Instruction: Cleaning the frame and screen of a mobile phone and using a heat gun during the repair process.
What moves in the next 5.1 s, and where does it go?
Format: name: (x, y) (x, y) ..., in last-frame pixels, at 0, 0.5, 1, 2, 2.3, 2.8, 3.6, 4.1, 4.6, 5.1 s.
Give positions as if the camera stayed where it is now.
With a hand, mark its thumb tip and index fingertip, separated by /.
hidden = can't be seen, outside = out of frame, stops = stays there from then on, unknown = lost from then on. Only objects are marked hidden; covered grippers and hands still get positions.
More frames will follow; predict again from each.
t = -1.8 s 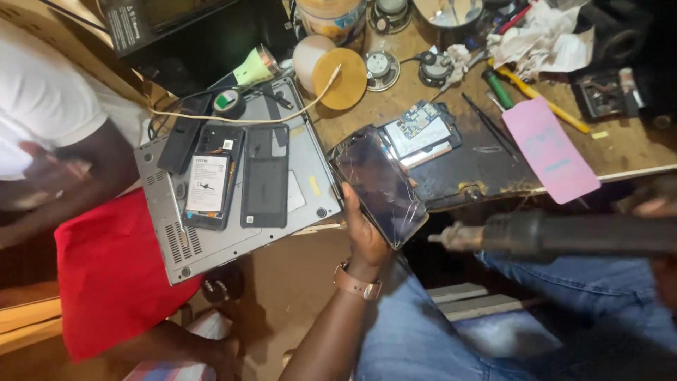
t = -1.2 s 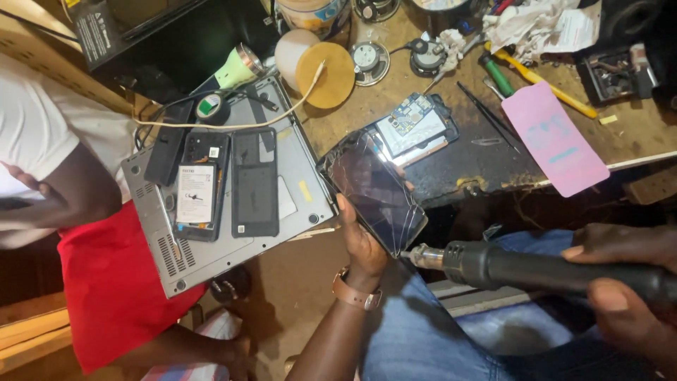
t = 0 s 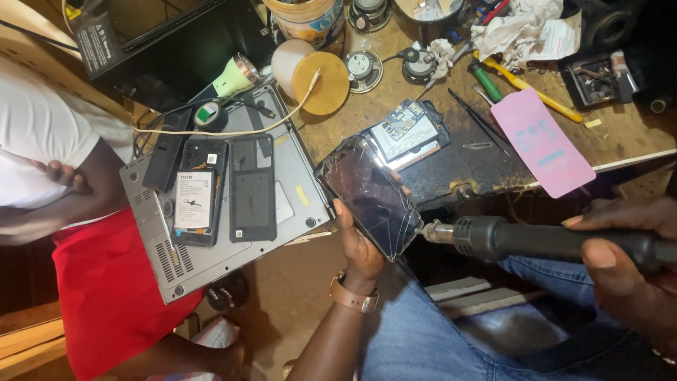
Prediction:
black heat gun: (545, 242) (549, 233) (551, 232) (549, 234) (543, 241) (529, 262) (522, 267) (524, 266) (531, 256) (531, 256)
right hand: (596, 249)/(574, 220) (601, 235)/(581, 210) (600, 234)/(584, 208) (593, 235)/(578, 215) (585, 243)/(575, 221) (576, 265)/(559, 239) (574, 277)/(552, 243) (573, 277)/(554, 246) (576, 265)/(561, 235) (576, 264)/(562, 236)

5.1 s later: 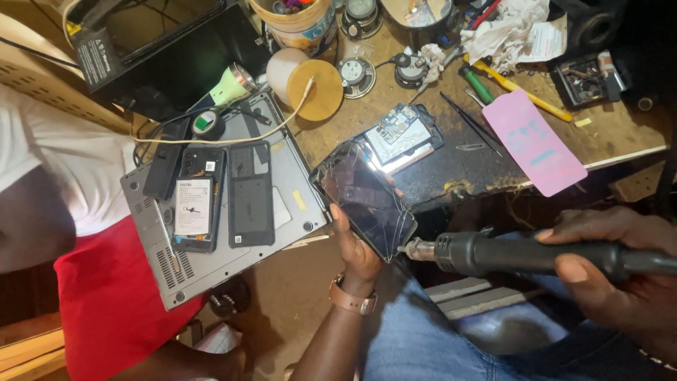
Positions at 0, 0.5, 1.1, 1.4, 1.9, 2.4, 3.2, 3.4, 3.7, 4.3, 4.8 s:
black heat gun: (521, 256) (529, 241) (518, 262) (528, 244) (535, 229) (537, 230) (536, 229) (536, 231) (528, 242) (514, 267) (514, 266)
right hand: (565, 262)/(552, 235) (568, 246)/(559, 221) (561, 266)/(550, 240) (568, 247)/(558, 224) (578, 232)/(566, 212) (575, 231)/(567, 210) (573, 228)/(567, 210) (571, 231)/(564, 211) (567, 244)/(556, 221) (557, 274)/(540, 246) (556, 278)/(539, 247)

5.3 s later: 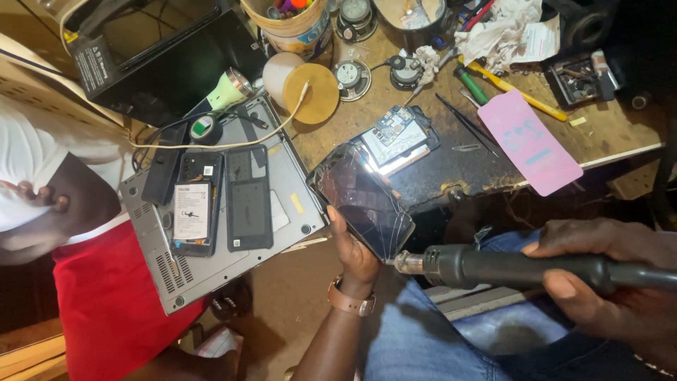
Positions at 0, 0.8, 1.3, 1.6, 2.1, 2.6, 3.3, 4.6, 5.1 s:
black heat gun: (508, 268) (519, 247) (530, 229) (532, 227) (530, 232) (517, 258) outside hidden hidden
right hand: (549, 279)/(530, 249) (562, 254)/(545, 228) (567, 231)/(557, 207) (571, 229)/(562, 205) (565, 234)/(557, 211) (554, 262)/(542, 238) outside outside (548, 145)/(578, 122)

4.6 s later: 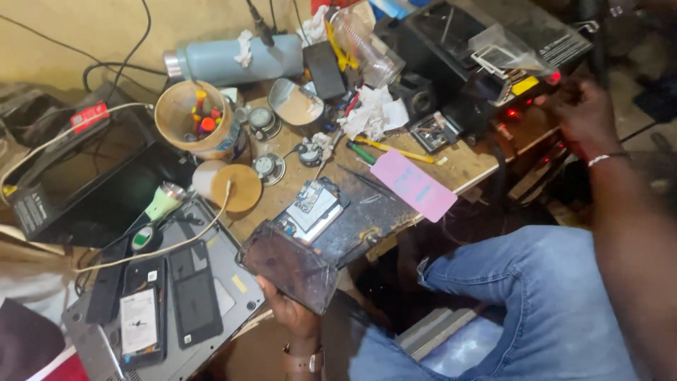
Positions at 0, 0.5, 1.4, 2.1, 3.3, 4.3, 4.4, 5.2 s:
pink plastic card: (414, 185) (411, 181) (371, 191) (379, 246) (390, 288) (386, 296) (381, 295) (380, 300)
left hand: (260, 279)/(284, 240) (257, 268)/(288, 231) (247, 265)/(281, 224) (250, 259)/(300, 220) (263, 255)/(312, 220) (264, 264)/(291, 226) (262, 263)/(288, 227) (254, 269)/(283, 230)
right hand: (536, 103)/(552, 81) (418, 182)/(434, 161) (365, 200)/(358, 188) (349, 237)/(378, 244) (342, 285)/(362, 282) (342, 287)/(351, 292) (338, 284)/(352, 290) (333, 285)/(345, 288)

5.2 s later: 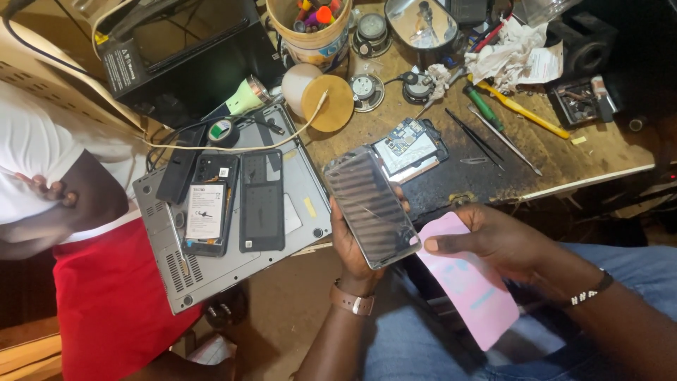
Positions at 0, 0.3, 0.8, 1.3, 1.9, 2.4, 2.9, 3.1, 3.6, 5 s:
smartphone with cracked screen: (371, 207) (366, 208) (363, 207) (356, 205) (360, 204) (360, 205) (360, 206) (362, 205) (365, 206) (372, 206)
pink plastic card: (467, 280) (472, 288) (453, 291) (433, 270) (437, 284) (435, 288) (431, 292) (432, 295) (438, 300) (459, 283)
left hand: (335, 205)/(376, 173) (326, 203)/(366, 173) (326, 206)/(361, 172) (321, 205)/(348, 168) (321, 206)/(362, 172) (321, 206)/(363, 172) (322, 206)/(363, 171) (323, 207)/(365, 173) (326, 202)/(373, 167) (331, 199)/(388, 161)
right hand: (424, 250)/(437, 258) (424, 251)/(433, 259) (416, 255)/(430, 264) (414, 249)/(418, 253) (411, 249)/(409, 249) (409, 253)/(407, 257) (407, 258)/(404, 260) (406, 258)/(406, 264) (407, 266)/(424, 280) (426, 258)/(427, 260)

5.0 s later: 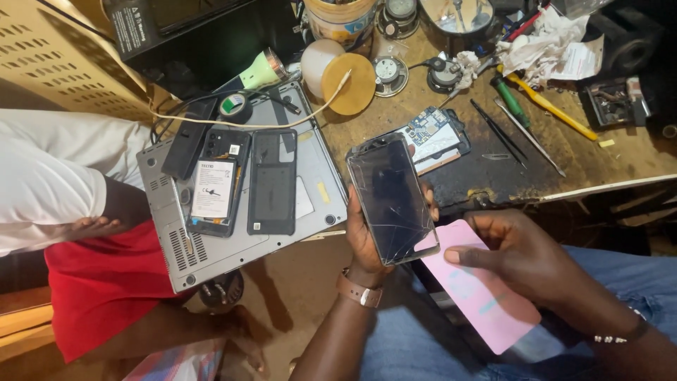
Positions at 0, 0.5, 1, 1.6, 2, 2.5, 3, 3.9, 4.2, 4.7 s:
smartphone with cracked screen: (392, 198) (396, 200) (393, 201) (414, 207) (411, 210) (423, 213) (391, 198) (381, 197) stops
pink plastic card: (478, 285) (480, 291) (472, 275) (505, 286) (492, 274) (501, 280) (474, 289) (428, 292) (428, 297) (421, 295)
left hand: (349, 188)/(412, 151) (356, 189)/(417, 155) (354, 186)/(414, 161) (374, 186)/(440, 186) (373, 187)/(437, 175) (386, 189)/(447, 192) (349, 189)/(405, 168) (338, 195)/(392, 170) (337, 197)/(394, 174) (332, 202)/(383, 169)
right hand: (444, 256)/(444, 258) (442, 261)/(444, 246) (447, 257)/(442, 244) (457, 260)/(455, 241) (464, 247)/(464, 249) (465, 251)/(468, 241) (459, 256)/(453, 240) (421, 255)/(427, 260) (420, 255)/(425, 257) (419, 254)/(420, 254)

